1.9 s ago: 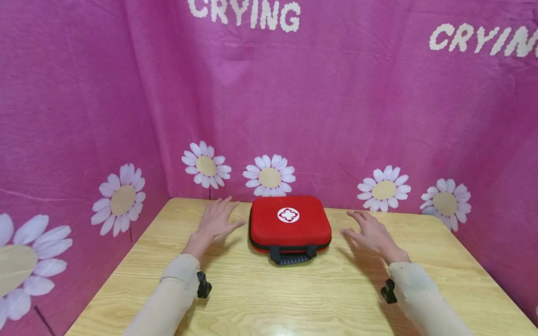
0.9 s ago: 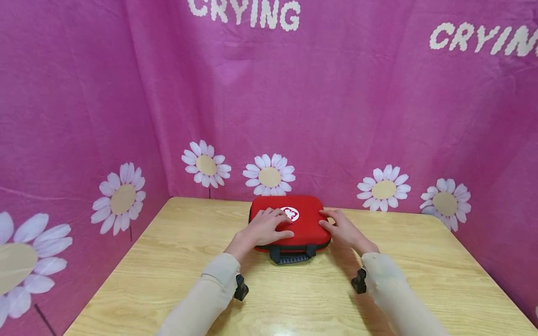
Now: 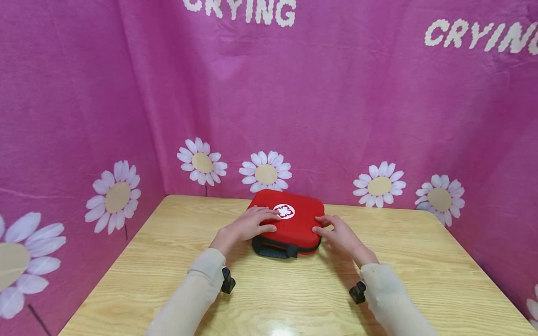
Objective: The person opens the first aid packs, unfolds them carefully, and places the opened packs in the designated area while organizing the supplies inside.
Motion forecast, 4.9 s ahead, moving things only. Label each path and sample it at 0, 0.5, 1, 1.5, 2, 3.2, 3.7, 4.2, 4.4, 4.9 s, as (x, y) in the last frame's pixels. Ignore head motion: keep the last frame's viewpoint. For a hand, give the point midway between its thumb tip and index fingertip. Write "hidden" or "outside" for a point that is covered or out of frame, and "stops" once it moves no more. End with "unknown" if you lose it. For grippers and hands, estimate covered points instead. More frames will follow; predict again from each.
left hand: (282, 222) (278, 222) (272, 220) (286, 215) (303, 222) (301, 218) unknown
right hand: (316, 221) (312, 227) (309, 233) (321, 210) (318, 213) (328, 220) (325, 223) (330, 225) stops

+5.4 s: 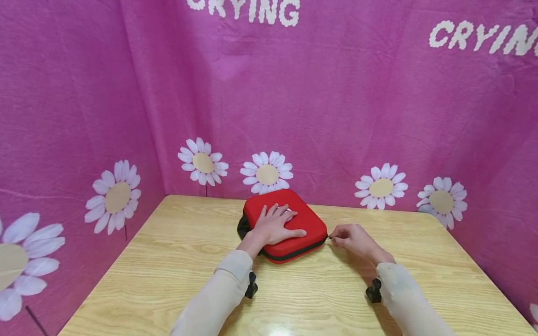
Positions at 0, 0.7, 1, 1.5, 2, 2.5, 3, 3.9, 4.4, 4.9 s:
right hand: (333, 238) (328, 245) (320, 248) (314, 252) (307, 255) (303, 256) (315, 251) (327, 242) (325, 247) (316, 247)

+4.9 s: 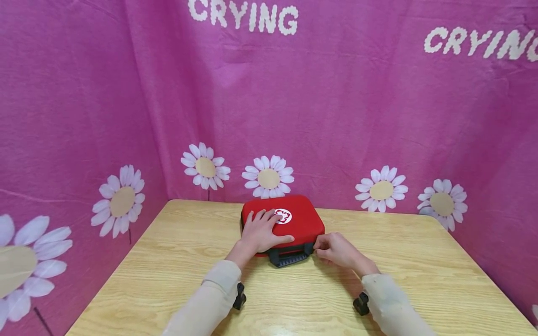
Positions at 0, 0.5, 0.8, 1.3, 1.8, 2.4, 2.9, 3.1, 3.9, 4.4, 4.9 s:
right hand: (317, 249) (308, 249) (305, 250) (319, 248) (318, 250) (306, 258) (291, 264) (296, 263) (326, 247) (327, 253) (303, 264)

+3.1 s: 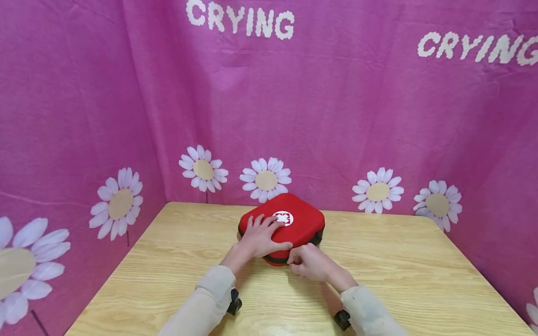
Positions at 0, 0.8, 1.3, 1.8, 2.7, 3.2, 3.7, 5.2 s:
left hand: (290, 231) (282, 231) (284, 230) (288, 229) (280, 233) (281, 234) (285, 234) (274, 232)
right hand: (293, 263) (323, 248) (324, 254) (301, 265) (324, 249) (326, 248) (324, 255) (315, 226)

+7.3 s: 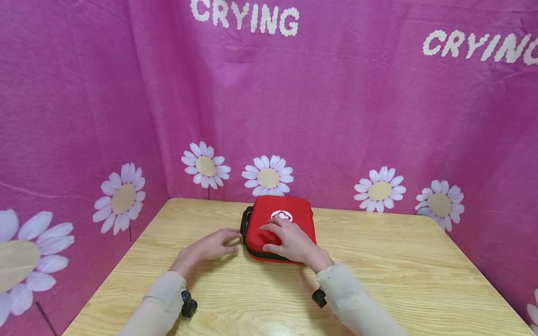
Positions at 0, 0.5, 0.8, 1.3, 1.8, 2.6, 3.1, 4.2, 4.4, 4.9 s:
red first aid case: (282, 227) (281, 227) (281, 227) (281, 227) (281, 228) (283, 227) (284, 225) (297, 225) (300, 226) (310, 226)
left hand: (245, 239) (251, 238) (254, 242) (253, 241) (254, 240) (257, 236) stops
right hand: (266, 235) (255, 240) (256, 242) (255, 242) (256, 242) (258, 238) (264, 226) (325, 200) (337, 199) (366, 209)

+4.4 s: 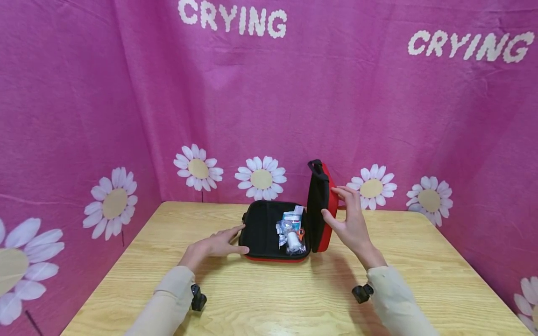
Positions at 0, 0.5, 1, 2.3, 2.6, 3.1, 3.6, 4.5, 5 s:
wrapped white gauze roll: (293, 242) (293, 242) (293, 242) (293, 242) (293, 242) (293, 242) (293, 242) (269, 239) (269, 238)
left hand: (251, 234) (249, 233) (244, 233) (229, 230) (231, 221) stops
right hand: (328, 198) (357, 206) (365, 228) (351, 249) (346, 239) (317, 235) (297, 234) (274, 235) (275, 236)

